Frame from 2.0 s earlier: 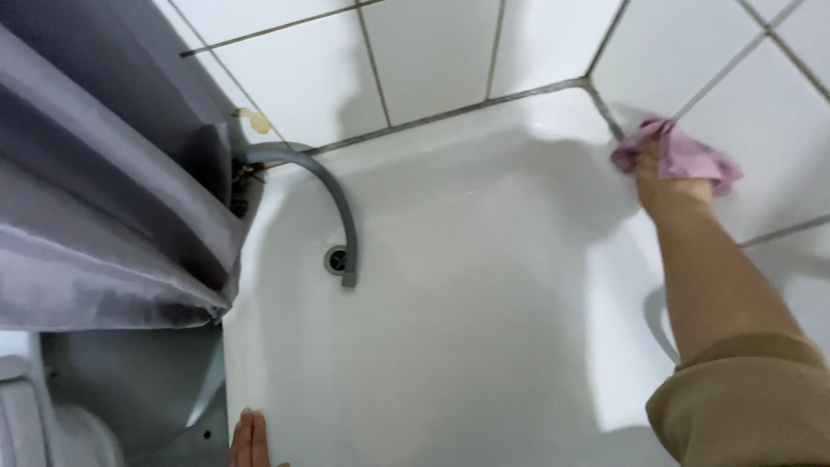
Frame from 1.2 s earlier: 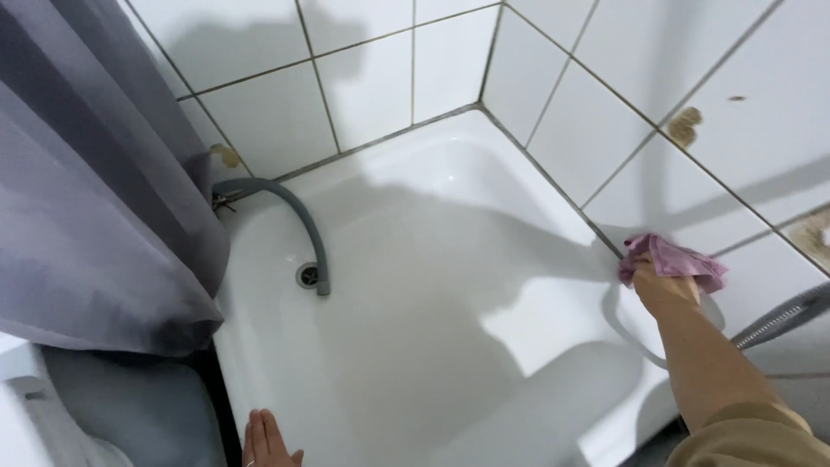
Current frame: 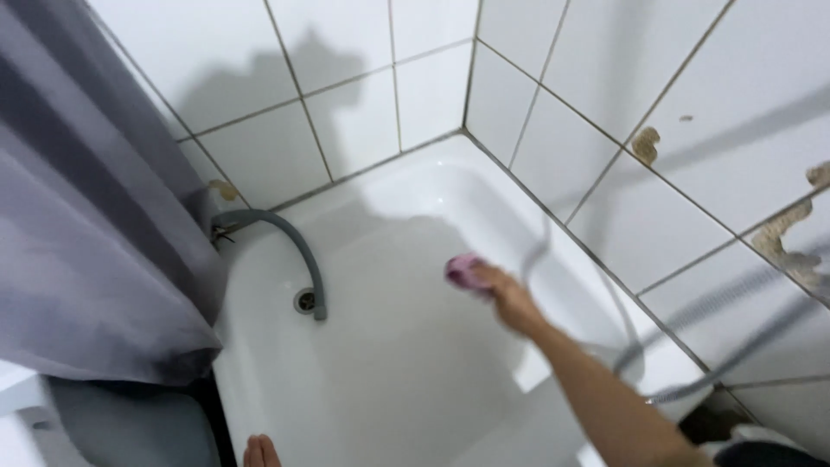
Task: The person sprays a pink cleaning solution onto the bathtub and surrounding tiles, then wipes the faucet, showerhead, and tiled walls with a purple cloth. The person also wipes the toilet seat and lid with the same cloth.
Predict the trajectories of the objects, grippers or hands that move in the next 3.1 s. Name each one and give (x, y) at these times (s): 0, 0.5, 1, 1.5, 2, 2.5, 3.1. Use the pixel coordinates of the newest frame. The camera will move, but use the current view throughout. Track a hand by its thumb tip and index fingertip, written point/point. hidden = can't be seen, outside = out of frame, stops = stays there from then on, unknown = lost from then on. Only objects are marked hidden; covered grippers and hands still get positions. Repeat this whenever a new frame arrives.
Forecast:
purple cloth: (467, 274) (418, 361) (420, 374) (439, 389) (418, 394) outside outside
left hand: (290, 449)/(272, 428) outside/(270, 432) (310, 442)/(300, 420) (314, 429)/(316, 448) outside outside outside
right hand: (497, 285)/(471, 276) (420, 318)/(421, 344) (428, 324)/(412, 355) (440, 346)/(435, 375) (410, 348)/(401, 367) outside outside

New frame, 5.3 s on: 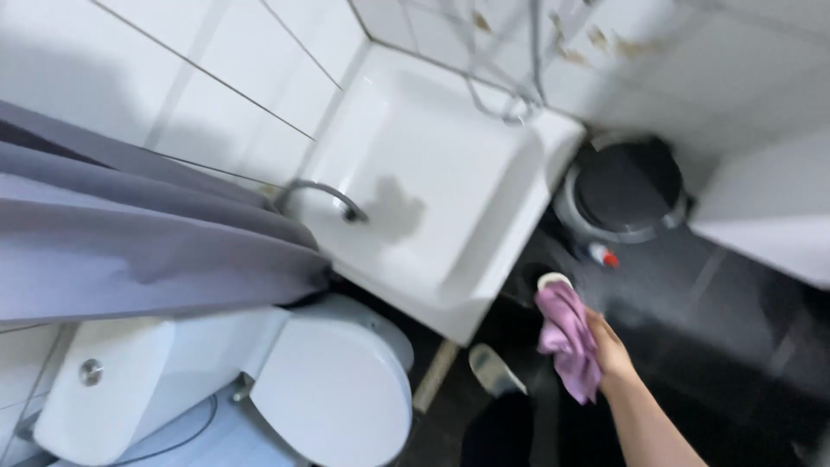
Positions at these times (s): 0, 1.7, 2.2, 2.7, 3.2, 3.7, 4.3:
purple cloth: (568, 340) outside outside outside outside outside outside

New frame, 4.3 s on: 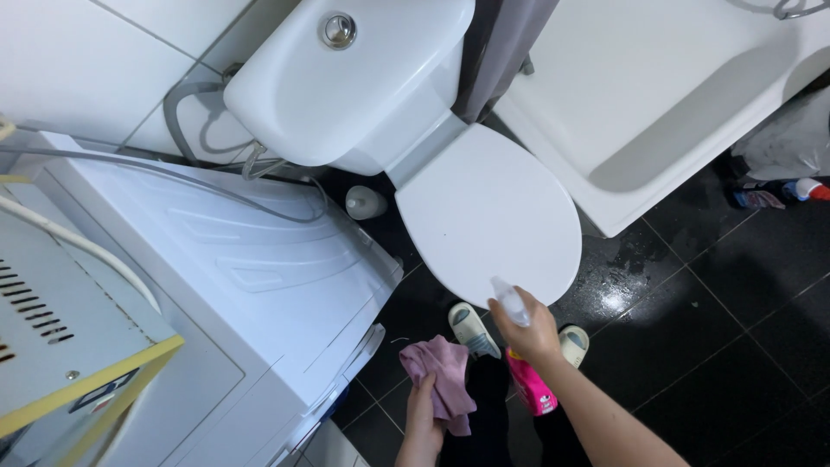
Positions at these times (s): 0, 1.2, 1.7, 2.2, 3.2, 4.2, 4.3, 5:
purple cloth: (440, 377) (488, 260) (492, 243) (487, 239) (441, 255) (551, 311) (543, 314) (544, 302)
pink spray bottle: (527, 363) (582, 377) (489, 343) (453, 360) (469, 379) outside outside outside
left hand: (431, 368)/(428, 363) (513, 309)/(497, 282) (508, 341)/(502, 327) (450, 330)/(438, 312) (456, 360)/(447, 343) outside outside outside
right hand: (491, 301)/(501, 303) (585, 332)/(586, 329) (475, 357)/(486, 299) (468, 245)/(486, 217) (432, 293)/(411, 272) (542, 276)/(539, 275) (535, 275)/(531, 279) (550, 258)/(546, 263)

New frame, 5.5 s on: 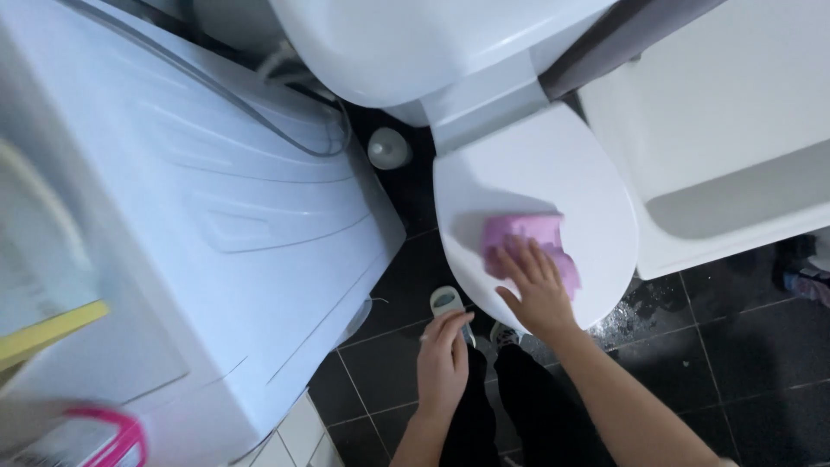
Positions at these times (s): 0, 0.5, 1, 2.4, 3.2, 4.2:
purple cloth: (529, 249) (466, 154) (589, 106) (524, 131) (614, 188) (577, 144)
left hand: (460, 330)/(473, 314) (491, 306)/(467, 257) (473, 298)/(466, 258) (473, 298)/(462, 261) (476, 309)/(460, 261) (482, 309)/(464, 261)
right hand: (495, 286)/(499, 248) (435, 184)/(426, 159) (521, 116)/(541, 126) (462, 124)/(472, 105) (596, 218)/(618, 188) (536, 146)/(554, 116)

